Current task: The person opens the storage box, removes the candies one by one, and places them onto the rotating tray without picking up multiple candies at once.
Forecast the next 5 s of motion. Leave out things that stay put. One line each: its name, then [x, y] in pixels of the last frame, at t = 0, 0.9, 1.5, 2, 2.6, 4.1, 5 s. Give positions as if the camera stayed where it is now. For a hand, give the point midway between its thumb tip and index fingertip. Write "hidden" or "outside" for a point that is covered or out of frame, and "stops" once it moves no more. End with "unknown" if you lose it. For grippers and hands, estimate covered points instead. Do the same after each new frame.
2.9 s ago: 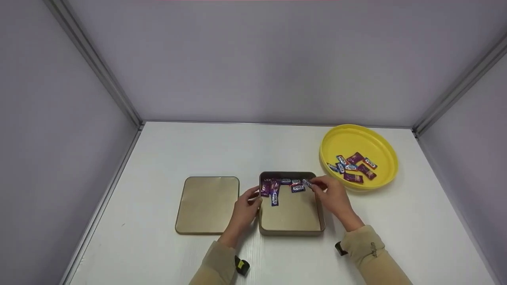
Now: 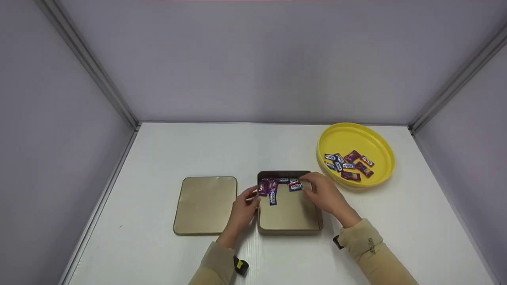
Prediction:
blue and white wrapped candy: [273, 199] [273, 199] [273, 199] [273, 199] hidden [291, 208] [294, 204]
right hand: [300, 184] [278, 207] [272, 210] [270, 212] [282, 209] [290, 205] [290, 204]

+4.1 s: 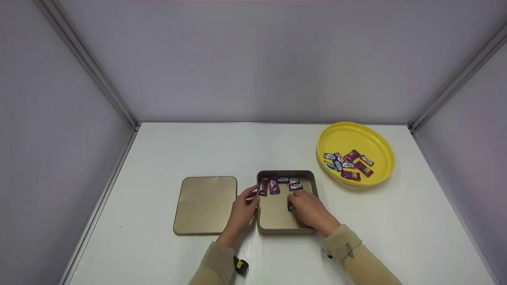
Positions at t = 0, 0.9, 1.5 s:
blue and white wrapped candy: [291, 207] [294, 204] [312, 183]
right hand: [290, 204] [290, 203] [313, 184]

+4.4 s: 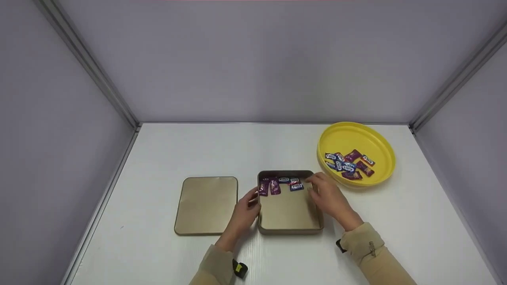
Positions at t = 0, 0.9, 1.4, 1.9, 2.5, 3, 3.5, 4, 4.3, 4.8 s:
blue and white wrapped candy: [296, 187] [295, 188] [295, 187] [294, 191] [295, 195] [295, 195] [296, 198] [295, 198] [293, 198] [304, 191]
right hand: [306, 186] [292, 194] [291, 196] [292, 194] [295, 194] [295, 195] [294, 198] [291, 198] [291, 198] [304, 190]

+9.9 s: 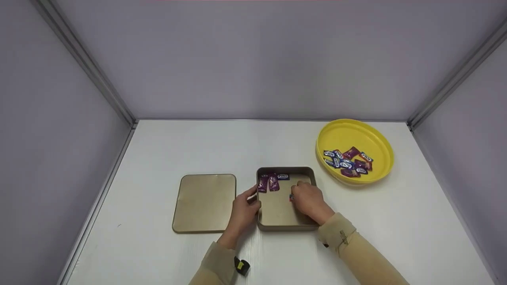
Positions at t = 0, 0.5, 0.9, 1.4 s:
red, blue and white wrapped candy: [292, 197] [292, 193] [303, 185] [343, 166]
right hand: [295, 197] [290, 195] [300, 189] [340, 168]

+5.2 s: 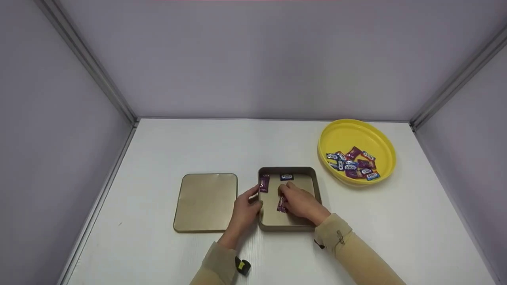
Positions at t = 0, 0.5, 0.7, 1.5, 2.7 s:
purple wrapped candy: [282, 205] [283, 207] [285, 206] [301, 192] hidden
right hand: [281, 199] [282, 201] [283, 199] [302, 186] [343, 170]

